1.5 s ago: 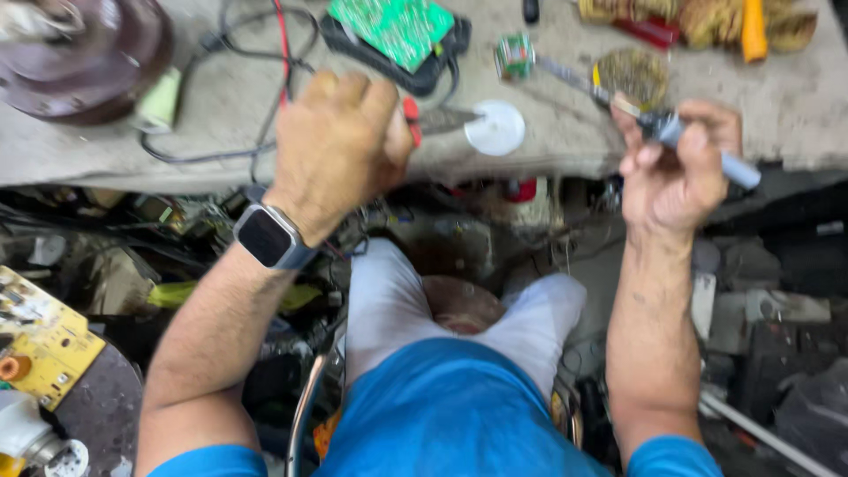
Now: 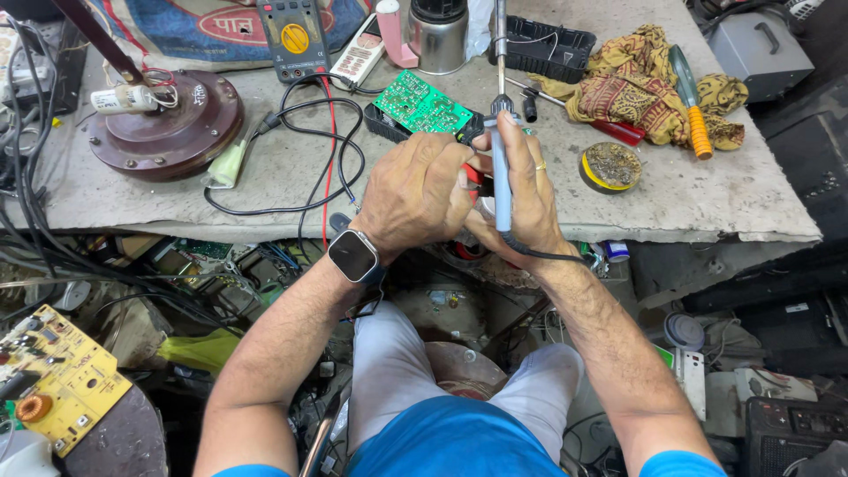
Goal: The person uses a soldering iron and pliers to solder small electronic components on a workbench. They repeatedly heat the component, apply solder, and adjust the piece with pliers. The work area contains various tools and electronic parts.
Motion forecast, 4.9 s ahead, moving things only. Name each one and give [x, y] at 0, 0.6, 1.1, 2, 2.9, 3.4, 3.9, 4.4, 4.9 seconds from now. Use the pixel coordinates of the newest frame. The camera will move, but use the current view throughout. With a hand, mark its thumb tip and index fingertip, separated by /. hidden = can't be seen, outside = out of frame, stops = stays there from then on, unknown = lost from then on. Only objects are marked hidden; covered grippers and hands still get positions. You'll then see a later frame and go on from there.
red-handled needle-nose pliers: [470, 179] [458, 182] [448, 176] [435, 187] [430, 188] stops
soldering iron with gray-blue handle: [502, 113] [507, 113] [506, 123] [639, 138] [584, 143] [577, 140] [566, 140] [560, 140] [556, 139]
left hand: [463, 178]/[461, 143] [462, 182]/[451, 141] [413, 139]/[434, 147] [375, 154]/[403, 161] [367, 153]/[396, 162] [365, 155]/[394, 160] stops
right hand: [455, 197]/[507, 119] [448, 204]/[513, 118] [447, 207]/[510, 128] [568, 199]/[653, 146] [519, 216]/[593, 142] [517, 218]/[586, 142] [509, 220]/[573, 142] [505, 219]/[568, 140] [505, 220]/[563, 138]

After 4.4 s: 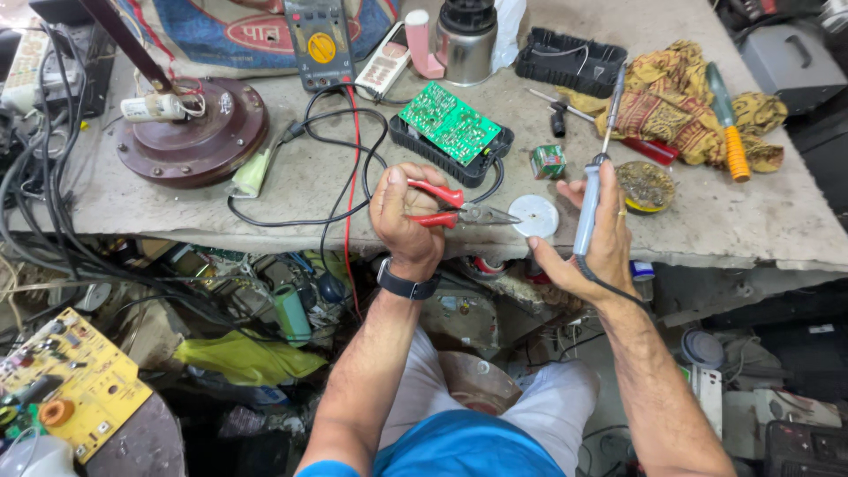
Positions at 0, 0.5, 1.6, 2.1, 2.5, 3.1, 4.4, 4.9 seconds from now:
soldering iron with gray-blue handle: [598, 163] [593, 161] [589, 162] [581, 218] [624, 230] [696, 236] [640, 249] [638, 249]
left hand: [389, 171]/[417, 176] [387, 170]/[417, 176] [383, 174]/[410, 177] [372, 180]/[402, 182] [392, 169]/[419, 175] [399, 153]/[407, 168] unknown
right hand: [534, 240]/[607, 164] [534, 241]/[601, 162] [523, 236]/[600, 158] [507, 240]/[593, 200] [549, 240]/[640, 205] [694, 244]/[690, 225] [649, 264]/[669, 246] [643, 263]/[664, 244]

